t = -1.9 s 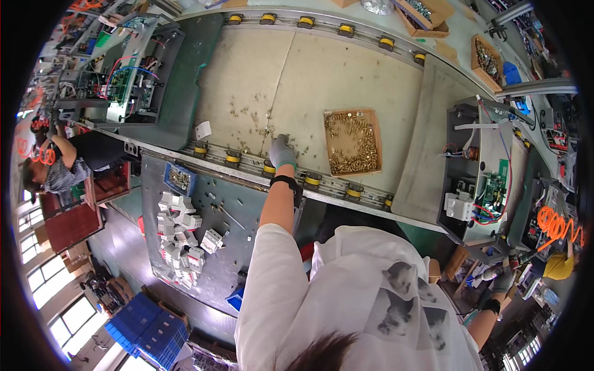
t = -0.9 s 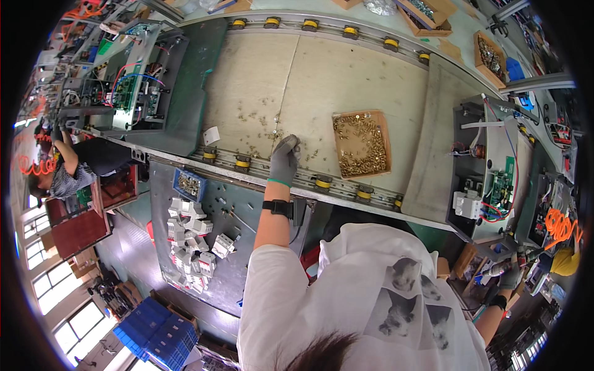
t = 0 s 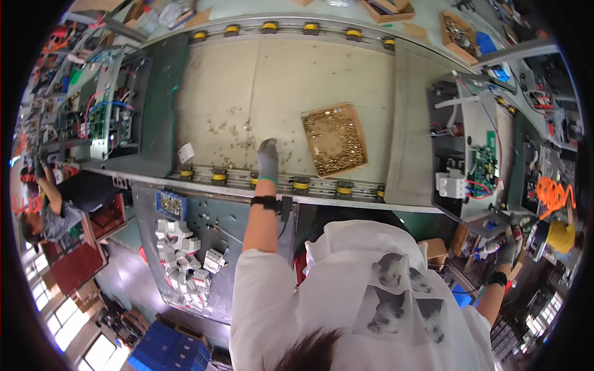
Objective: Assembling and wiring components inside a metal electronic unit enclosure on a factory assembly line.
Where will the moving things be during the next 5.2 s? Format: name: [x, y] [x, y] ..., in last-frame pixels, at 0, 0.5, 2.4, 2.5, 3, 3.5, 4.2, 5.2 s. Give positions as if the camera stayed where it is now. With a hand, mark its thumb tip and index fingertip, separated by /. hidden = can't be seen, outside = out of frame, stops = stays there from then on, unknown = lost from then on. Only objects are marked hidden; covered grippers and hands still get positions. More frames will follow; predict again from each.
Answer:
red and silver pneumatic screwdriver: [495, 244] [493, 227] [429, 255] [430, 254] [425, 254] [422, 253] [429, 256] [430, 268]
orange coiled air hose: [554, 193] [540, 184] [476, 293] [476, 295] [473, 297] [471, 296] [467, 303] [450, 322]
white circuit breaker: [450, 185] [450, 185] [450, 185] [450, 185] [450, 185] [450, 185] [402, 148] [508, 179]
left hand: [266, 144]/[267, 144] [371, 167]/[371, 176] [390, 195]/[393, 187] [394, 193]/[396, 190] [408, 195]/[407, 205] [423, 211]/[414, 215] [390, 167]/[392, 152] [497, 196]/[501, 163]
right hand: [506, 221]/[508, 217] [485, 220]/[490, 215] [426, 283]/[427, 262] [424, 282]/[427, 260] [420, 282]/[424, 263] [418, 280]/[424, 261] [423, 282]/[428, 263] [420, 290]/[425, 275]

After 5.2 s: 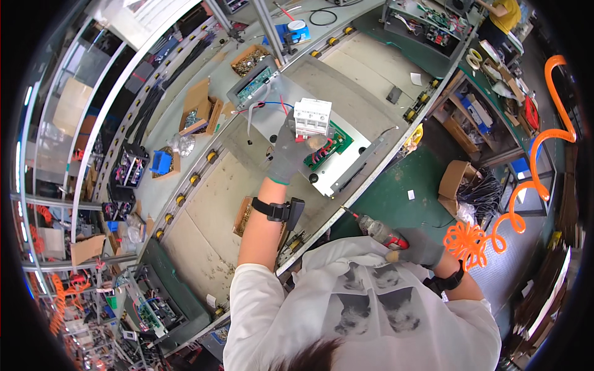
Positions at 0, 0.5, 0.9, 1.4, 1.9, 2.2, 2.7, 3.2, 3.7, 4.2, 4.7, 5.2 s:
red and silver pneumatic screwdriver: [381, 233] [421, 172] [396, 128] [396, 124] [396, 123] [393, 123] [391, 120] [395, 124] [409, 161] [380, 194] [373, 197] [369, 195]
orange coiled air hose: [471, 243] [488, 221] [462, 173] [454, 171] [450, 173] [444, 175] [437, 173] [433, 180] [461, 204] [430, 238] [417, 246] [414, 239]
white circuit breaker: [313, 118] [333, 155] [337, 152] [342, 141] [347, 135] [350, 140] [350, 136] [356, 137] [365, 145] [358, 146] [366, 145] [370, 147]
left hand: [326, 137]/[313, 109] [322, 169]/[324, 143] [326, 166]/[332, 141] [333, 150]/[336, 130] [341, 144]/[336, 129] [357, 153]/[343, 130] [342, 172]/[333, 122] [346, 168]/[335, 126] [341, 166]/[337, 137] [334, 163]/[325, 138] [339, 167]/[334, 141] [341, 169]/[332, 140]
right hand: [389, 258]/[390, 240] [421, 192]/[421, 192] [395, 135]/[388, 132] [393, 126]/[386, 131] [384, 137]/[386, 131] [377, 148]/[387, 136] [375, 142]/[389, 140] [376, 142]/[394, 139] [400, 179]/[405, 181] [381, 219]/[383, 210] [373, 221]/[377, 216] [371, 220]/[375, 212]

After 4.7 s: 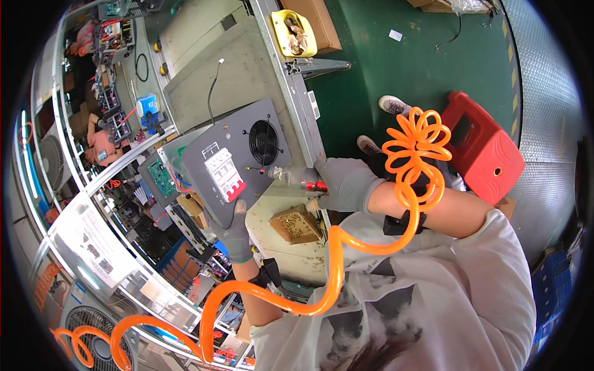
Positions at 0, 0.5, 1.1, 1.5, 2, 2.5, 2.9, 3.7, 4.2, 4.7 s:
red and silver pneumatic screwdriver: [299, 178] [292, 182] [286, 182] [285, 181] [300, 170] [339, 182] [338, 212] [328, 228] [328, 226] [298, 202]
orange coiled air hose: [416, 158] [405, 152] [395, 140] [393, 135] [415, 127] [479, 128] [504, 184] [470, 221] [466, 216] [437, 181]
left hand: [241, 202]/[217, 191] [242, 206]/[215, 193] [244, 209]/[222, 199] [246, 209]/[223, 198] [232, 217]/[218, 195] [290, 206]/[283, 196] [274, 214]/[266, 201] [264, 221]/[266, 214] [263, 226]/[263, 221] [236, 207]/[224, 204]
right hand: [315, 208]/[329, 178] [315, 206]/[321, 182] [312, 207]/[315, 182] [313, 203]/[317, 178] [326, 194]/[325, 160] [357, 221]/[348, 173] [359, 247]/[357, 200] [346, 262]/[342, 215] [345, 260]/[340, 210] [317, 236]/[317, 194]

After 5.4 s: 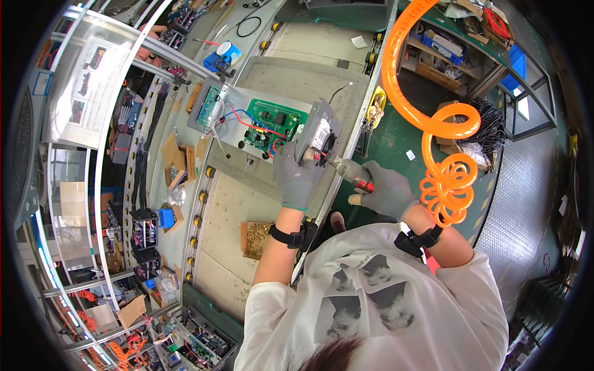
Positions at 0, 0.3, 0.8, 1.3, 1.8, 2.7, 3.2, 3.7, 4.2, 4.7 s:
red and silver pneumatic screwdriver: [355, 174] [356, 171] [356, 169] [357, 166] [359, 165] [354, 167] [353, 165] [414, 144] [387, 124] [380, 130]
orange coiled air hose: [449, 176] [445, 168] [431, 158] [418, 153] [430, 136] [426, 136] [430, 134] [467, 105] [383, 65] [365, 78]
white circuit breaker: [320, 135] [321, 135] [322, 134] [322, 133] [322, 134] [321, 135] [321, 134] [322, 133] [301, 152] hidden
left hand: [309, 151]/[298, 145] [312, 153]/[300, 151] [312, 153]/[299, 152] [315, 152]/[302, 152] [315, 152]/[300, 156] [312, 152]/[298, 154] [314, 152]/[300, 154] [315, 148]/[304, 144] [307, 166]/[298, 165] [314, 165]/[304, 161]
right hand: [353, 201]/[368, 175] [356, 198]/[370, 169] [353, 192]/[369, 172] [356, 194]/[370, 176] [359, 190]/[368, 174] [349, 189]/[364, 173] [355, 193]/[364, 169] [429, 158]/[428, 145] [391, 133]/[392, 126] [390, 134]/[392, 131]

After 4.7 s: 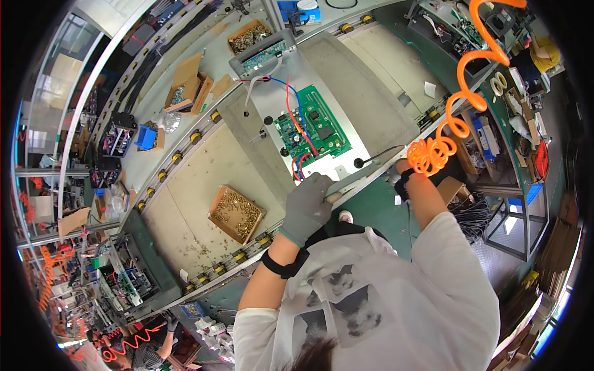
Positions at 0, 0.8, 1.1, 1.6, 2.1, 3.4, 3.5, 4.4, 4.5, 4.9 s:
orange coiled air hose: [432, 151] [441, 157] [435, 158] [461, 122] stops
metal enclosure with green circuit board: [306, 125] [301, 125] [301, 126] [304, 119] [302, 117] [291, 113] [291, 113] [309, 119] [311, 120] [318, 121]
white circuit breaker: hidden hidden hidden hidden hidden [332, 173] [332, 173] [356, 176] stops
black fan cable with white plug: [383, 151] [383, 151] [383, 151] [378, 152] [316, 143] [294, 150] [293, 151] hidden hidden hidden
left hand: [337, 194]/[329, 184] [342, 195]/[334, 186] [342, 195]/[332, 185] [344, 194]/[335, 185] [342, 192]/[335, 184] [324, 150]/[325, 140] [325, 151]/[326, 141] [295, 165]/[284, 146] [296, 164]/[284, 147] [295, 166]/[289, 152]
right hand: [399, 183]/[401, 181] [398, 171]/[404, 172] [395, 161]/[400, 159] [388, 154]/[390, 146] [365, 135]/[357, 128] [339, 150]/[337, 142] [339, 150]/[337, 143] [351, 138]/[357, 137] [354, 137]/[359, 137] [357, 138]/[358, 140]

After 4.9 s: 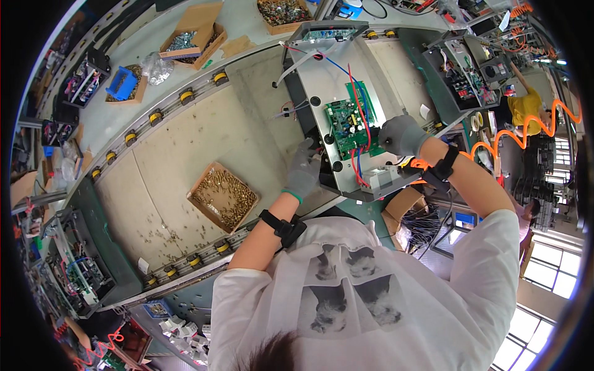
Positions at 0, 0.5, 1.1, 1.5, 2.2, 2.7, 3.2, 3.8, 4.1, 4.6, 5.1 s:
black fan cable with white plug: hidden [399, 160] [397, 143] stops
left hand: [315, 155]/[309, 139] [324, 160]/[325, 155] [320, 160]/[316, 150] [314, 149]/[312, 144] [323, 139]/[322, 135] [319, 139]/[320, 134] [320, 145]/[325, 138] [323, 149]/[328, 145] [323, 149]/[328, 145] [326, 148]/[319, 135] [331, 151]/[319, 127]
right hand: [387, 144]/[386, 145] [389, 146]/[389, 145] [393, 170]/[389, 161] [392, 167]/[386, 164] [352, 97]/[349, 91] [340, 96]/[339, 93] [358, 93]/[348, 91] [364, 94]/[365, 94] [357, 95]/[357, 98] [357, 92]/[348, 90] [359, 92]/[355, 90]

